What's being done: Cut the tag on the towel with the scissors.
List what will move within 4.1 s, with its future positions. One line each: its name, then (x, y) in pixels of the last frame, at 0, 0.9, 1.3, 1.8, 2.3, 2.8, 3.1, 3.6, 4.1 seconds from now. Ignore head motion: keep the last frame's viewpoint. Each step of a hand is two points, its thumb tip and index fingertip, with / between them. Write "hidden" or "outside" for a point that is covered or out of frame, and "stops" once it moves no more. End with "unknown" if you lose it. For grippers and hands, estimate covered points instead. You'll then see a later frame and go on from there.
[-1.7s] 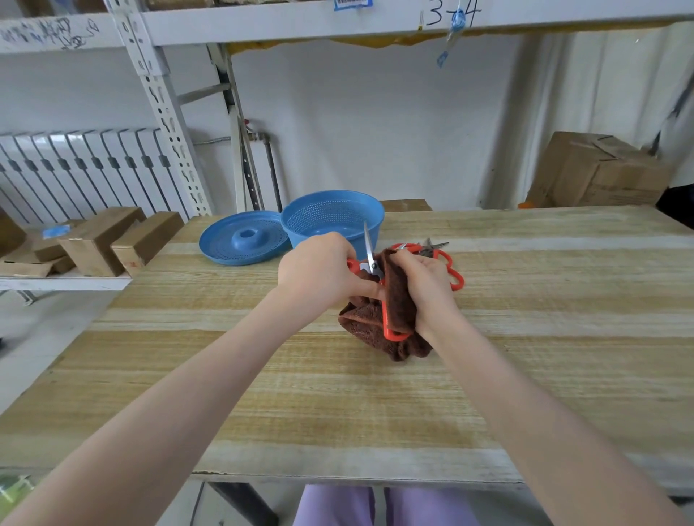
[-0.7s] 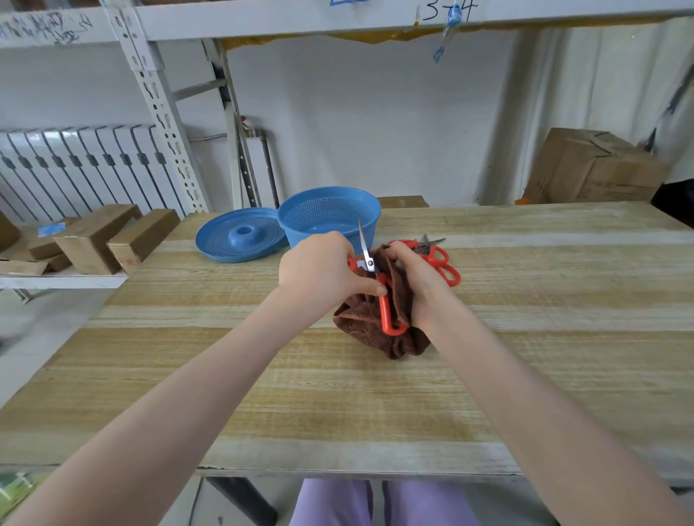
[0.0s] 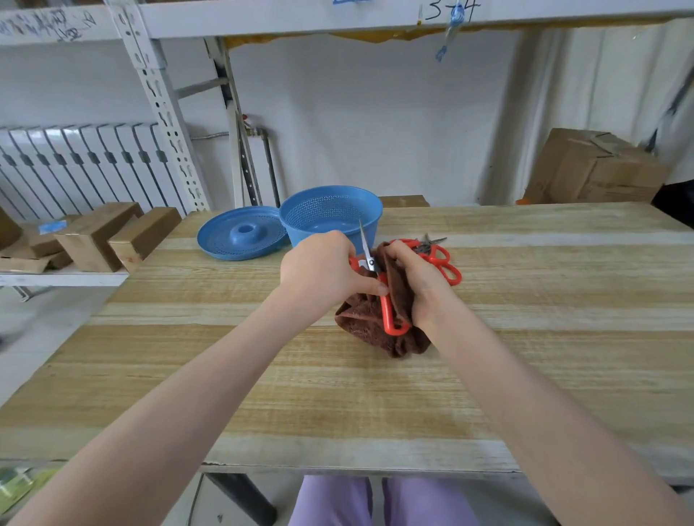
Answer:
right hand: (378, 253)/(365, 260) (369, 260)/(365, 268) (370, 260)/(366, 270) (376, 253)/(376, 264) (379, 250)/(376, 260) (370, 255)/(367, 267) (372, 255)/(368, 264) (366, 267)/(366, 276) (375, 261)/(376, 269)

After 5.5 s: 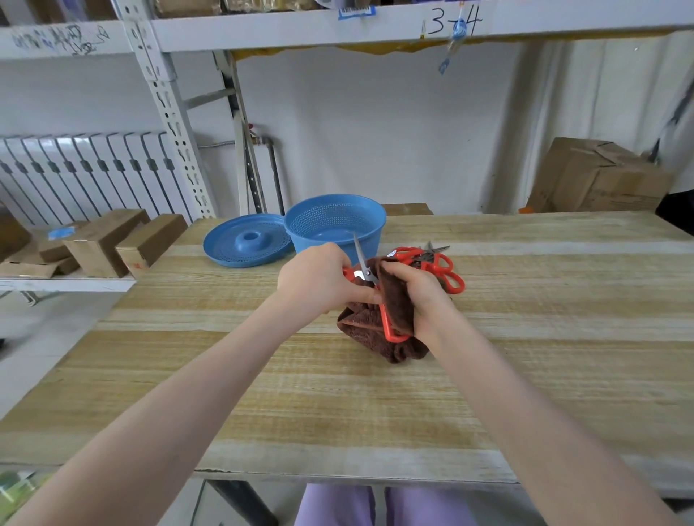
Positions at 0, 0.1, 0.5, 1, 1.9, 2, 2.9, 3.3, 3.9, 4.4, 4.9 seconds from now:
right hand: (376, 268)/(367, 271) (373, 275)/(361, 277) (372, 273)/(370, 287) (382, 264)/(367, 269) (385, 265)/(373, 266) (384, 264)/(372, 265) (385, 257)/(376, 263) (374, 265)/(370, 276) (377, 262)/(375, 276) (373, 267)/(373, 281) (371, 266)/(371, 279)

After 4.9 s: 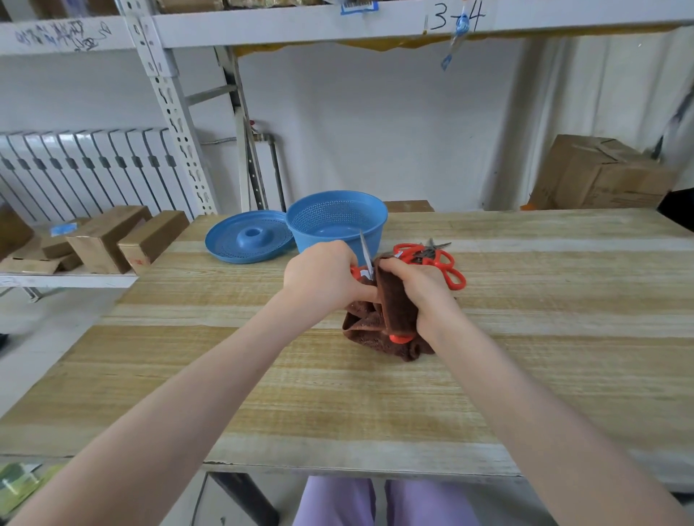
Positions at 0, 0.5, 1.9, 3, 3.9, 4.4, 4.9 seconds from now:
red-handled scissors: (371, 278) (375, 281) (361, 296) (357, 302) (379, 317) (385, 331) (366, 308)
brown towel: (390, 314) (388, 313) (403, 307) (406, 315) (402, 305) (408, 300) (409, 321)
left hand: (384, 288)/(343, 285) (391, 295)/(342, 286) (369, 309)/(322, 286) (366, 323)/(319, 292) (383, 333)/(337, 304) (390, 345)/(341, 311) (375, 320)/(323, 297)
right hand: (374, 262)/(374, 274) (381, 268)/(377, 268) (375, 270)/(374, 276) (376, 277)/(380, 289) (379, 259)/(366, 273) (397, 262)/(387, 264) (378, 296)/(377, 303)

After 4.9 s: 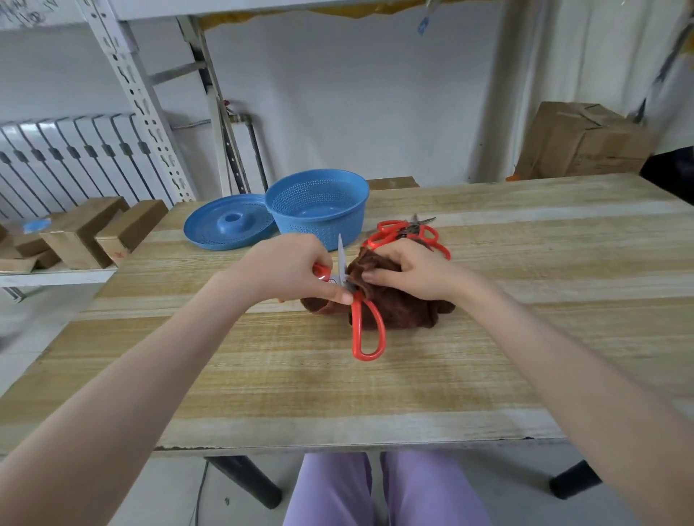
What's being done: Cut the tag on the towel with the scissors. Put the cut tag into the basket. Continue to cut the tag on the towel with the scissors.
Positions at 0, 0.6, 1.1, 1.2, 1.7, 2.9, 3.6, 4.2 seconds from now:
red-handled scissors: (346, 286) (338, 295) (321, 267) (319, 262) (334, 207) hidden hidden hidden
red-handled scissors: hidden hidden hidden hidden hidden hidden (422, 230) (391, 210)
brown towel: (393, 297) (394, 301) (397, 311) stops
left hand: (356, 298)/(302, 278) (344, 310)/(292, 293) (327, 282)/(273, 269) (330, 271)/(273, 260) (315, 197)/(322, 207) (323, 216)/(315, 219) (360, 200)/(354, 190) (395, 204)/(373, 219)
right hand: (358, 274)/(357, 280) (369, 287)/(361, 289) (367, 296)/(363, 260) (370, 250)/(362, 245) (352, 224)/(348, 241) (332, 204)/(332, 201) (437, 232)/(433, 238) (416, 199)/(412, 205)

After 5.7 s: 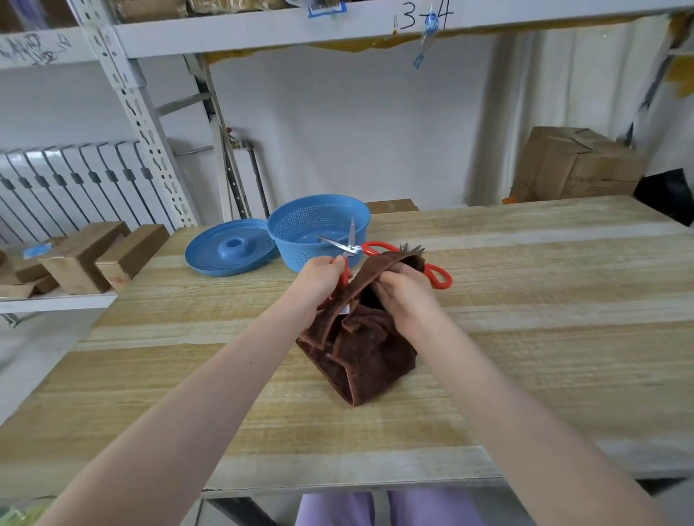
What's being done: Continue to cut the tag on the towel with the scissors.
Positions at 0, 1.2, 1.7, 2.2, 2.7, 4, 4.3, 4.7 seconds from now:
red-handled scissors: (357, 252) (379, 254) (378, 251) (380, 249) (377, 246) (363, 245) (342, 235) (334, 230)
left hand: (342, 254)/(351, 275) (364, 256)/(366, 282) (361, 255)/(364, 277) (364, 250)/(365, 274) (361, 248)/(363, 272) (342, 242)/(350, 266) (325, 243)/(334, 256) (329, 266)/(319, 258)
right hand: (374, 284)/(368, 265) (376, 261)/(372, 263) (366, 255)/(365, 262) (370, 256)/(372, 260) (370, 245)/(368, 250) (365, 258)/(360, 261) (378, 266)/(382, 267) (380, 213)/(377, 229)

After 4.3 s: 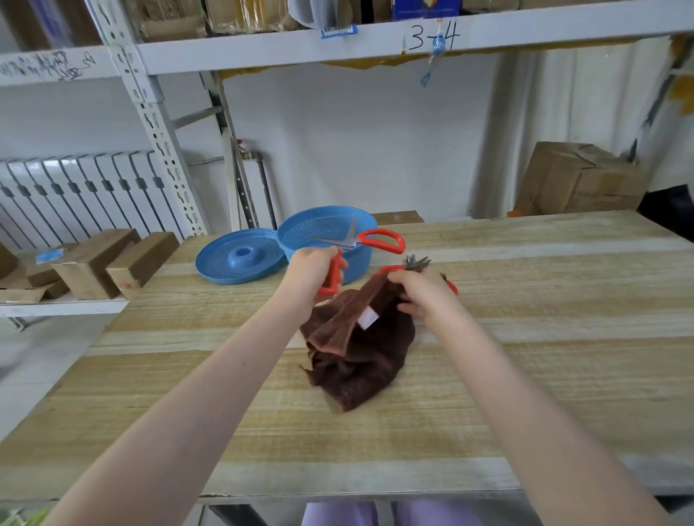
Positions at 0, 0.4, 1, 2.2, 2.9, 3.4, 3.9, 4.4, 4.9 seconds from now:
red-handled scissors: (351, 246) (343, 241) (344, 248) (362, 257) (373, 259) (374, 254) (373, 252) (356, 242) (333, 261)
brown towel: (359, 341) (360, 339) (359, 343) (346, 348) (346, 350) (344, 348) (344, 349) (346, 341) (352, 340)
left hand: (335, 254)/(343, 266) (338, 276)/(329, 268) (332, 232)/(348, 250) (348, 275)/(348, 276) (358, 276)/(358, 277) (360, 273)/(362, 276) (357, 268)/(357, 271) (342, 261)/(343, 261) (318, 266)/(317, 281)
right hand: (385, 276)/(389, 277) (388, 225)/(386, 241) (356, 264)/(338, 249) (363, 267)/(359, 264) (374, 257)/(364, 260) (365, 259)/(357, 261) (367, 261)/(362, 262) (387, 270)/(385, 270) (385, 254)/(370, 264)

